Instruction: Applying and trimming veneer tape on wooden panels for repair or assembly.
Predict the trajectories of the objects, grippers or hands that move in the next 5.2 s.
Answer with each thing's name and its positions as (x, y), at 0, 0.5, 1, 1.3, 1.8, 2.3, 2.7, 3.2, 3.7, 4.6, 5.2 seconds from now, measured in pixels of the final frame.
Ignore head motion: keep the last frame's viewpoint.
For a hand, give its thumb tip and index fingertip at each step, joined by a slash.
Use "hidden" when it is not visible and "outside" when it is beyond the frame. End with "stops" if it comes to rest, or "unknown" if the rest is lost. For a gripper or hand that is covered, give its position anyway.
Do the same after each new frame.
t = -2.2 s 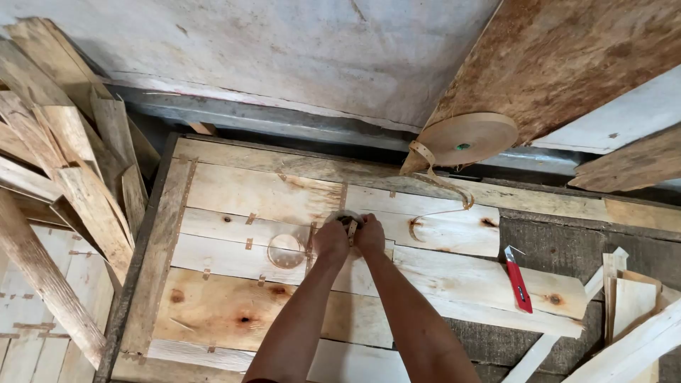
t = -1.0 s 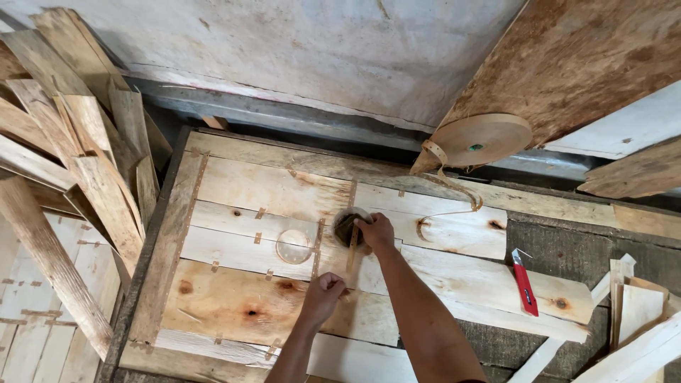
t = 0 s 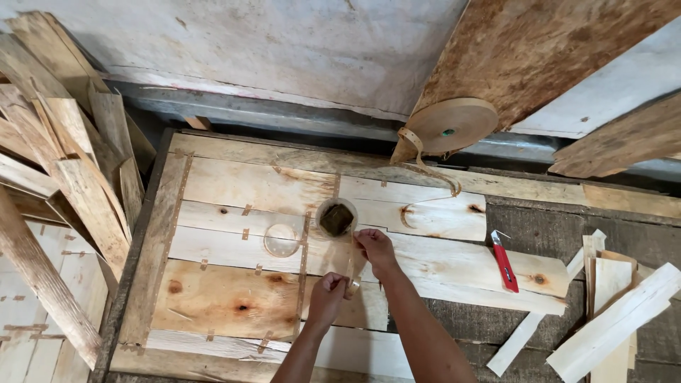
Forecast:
short strip of brown veneer tape: (350, 266) (356, 269) (369, 270) (391, 269) (402, 270) (435, 287) (444, 287) (446, 289) (449, 293) (457, 298) (443, 272)
wide pale veneer sheet with a knot: (477, 263) (477, 263) (477, 263) (477, 263) (477, 263) (484, 263) (484, 261) (487, 262) (490, 261) (498, 266) (501, 272)
left hand: (347, 278)/(350, 282) (350, 282)/(355, 286) (362, 291)/(366, 291) (379, 285)/(372, 288) (391, 274)/(397, 258) (395, 276)/(399, 257) (394, 274)/(396, 254) (394, 274)/(397, 253) (396, 276)/(399, 255) (401, 277)/(404, 256) (405, 281)/(404, 264)
right hand: (356, 233)/(360, 235) (361, 235)/(357, 240) (379, 241)/(374, 244) (410, 245)/(404, 247) (413, 252)/(407, 256) (456, 273)/(452, 275) (463, 275)/(460, 279) (463, 278)/(460, 281) (465, 280)/(464, 281) (474, 289)/(471, 293) (455, 270)/(453, 267)

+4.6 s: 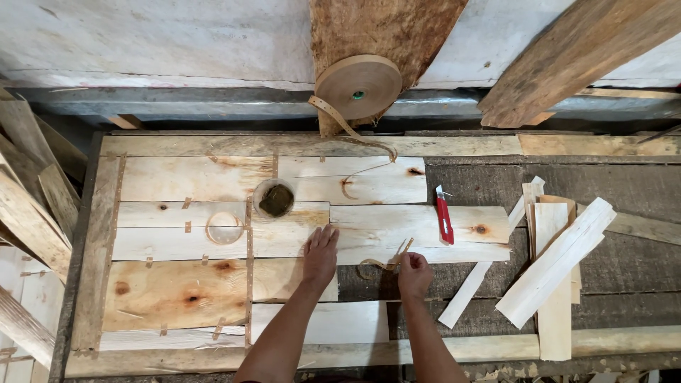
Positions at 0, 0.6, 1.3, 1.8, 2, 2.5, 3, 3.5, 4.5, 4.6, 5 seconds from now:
short strip of brown veneer tape: (390, 263) (372, 240) (353, 225) (354, 225) (353, 226) (355, 228) (347, 240) (339, 244) stops
left hand: (334, 251)/(336, 230) (339, 254)/(337, 238) (338, 247)/(339, 246) (340, 247)/(335, 233) (339, 245)/(334, 215) (338, 244)/(340, 221) (338, 245)/(340, 225) (338, 250)/(336, 228) (341, 247)/(334, 222) stops
right hand: (405, 253)/(404, 256) (382, 236)/(381, 234) (359, 223)/(364, 206) (360, 225)/(362, 222) (360, 227)/(362, 225) (363, 226)/(368, 205) (350, 230)/(350, 231) (343, 224)/(341, 232) stops

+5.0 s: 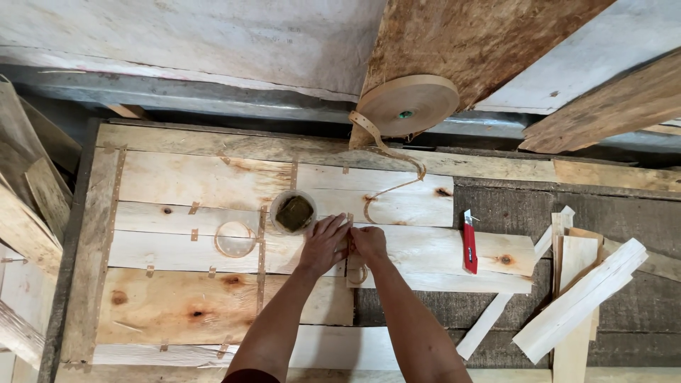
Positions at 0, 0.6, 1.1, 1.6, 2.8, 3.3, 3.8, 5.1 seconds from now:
left hand: (347, 253)/(349, 222) (345, 254)/(349, 223) (342, 258)/(344, 229) (344, 256)/(345, 227) (338, 250)/(336, 241) (337, 249)/(336, 243) (336, 249)/(342, 234) (347, 255)/(344, 236)
right hand: (352, 227)/(350, 236) (358, 233)/(360, 234) (345, 219)/(361, 224) (345, 220)/(361, 225) (342, 235)/(360, 223) (350, 234)/(357, 223) (352, 237)/(355, 231) (356, 237)/(356, 232)

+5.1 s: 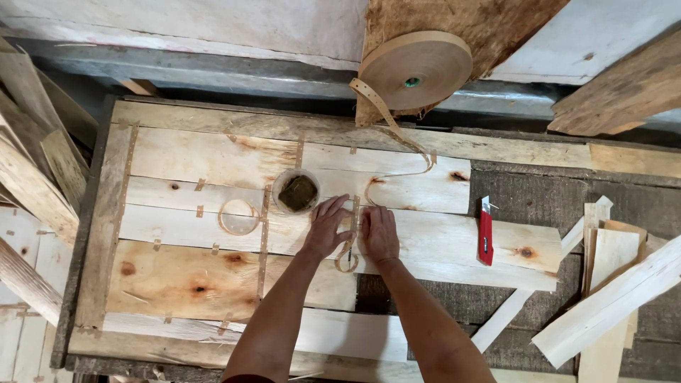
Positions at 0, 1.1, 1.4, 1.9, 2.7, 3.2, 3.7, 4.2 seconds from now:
left hand: (354, 236)/(352, 217) (350, 249)/(351, 215) (344, 236)/(351, 213) (347, 234)/(341, 220) (346, 234)/(340, 220) (344, 235)/(339, 222) (343, 234)/(339, 225) (346, 240)/(339, 222)
right hand: (364, 217)/(365, 212) (363, 216)/(365, 212) (363, 215)/(365, 211) (362, 216)/(365, 212) (350, 211)/(367, 214) (348, 202)/(367, 212) (349, 197)/(366, 211) (356, 214)/(360, 209)

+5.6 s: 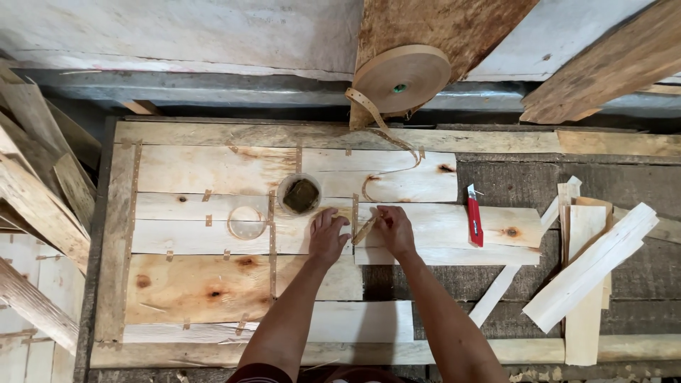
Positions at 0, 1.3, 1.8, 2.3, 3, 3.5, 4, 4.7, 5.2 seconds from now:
red utility knife: (475, 218) (485, 202) (491, 204) (456, 252) (409, 279) (400, 266) (397, 265) stops
left hand: (350, 237)/(347, 224) (347, 250)/(342, 227) (363, 256)/(344, 232) (367, 258)/(348, 234) (369, 262)/(348, 236) (369, 264)/(350, 236) stops
right hand: (379, 218)/(378, 208) (460, 216)/(469, 206) (468, 210)/(482, 205) (437, 253)/(435, 241) (401, 274)/(394, 258) (396, 259)/(388, 249) (392, 259)/(384, 249) stops

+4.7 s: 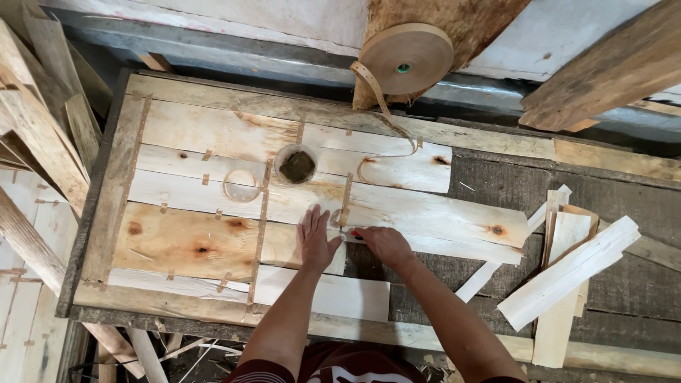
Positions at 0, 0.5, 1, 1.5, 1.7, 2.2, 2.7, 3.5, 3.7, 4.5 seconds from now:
red utility knife: (358, 235) (356, 234) (358, 234) (358, 234) (359, 234) (360, 236) (362, 236) (364, 246) (354, 245) (346, 244)
right hand: (365, 240)/(358, 228) (366, 242)/(355, 227) (369, 243)/(357, 227) (368, 243)/(357, 228) (370, 243)/(357, 227) (377, 247)/(359, 227) (380, 244)/(362, 228) (366, 257)/(367, 244) (355, 257)/(360, 233) (347, 252)/(355, 231)

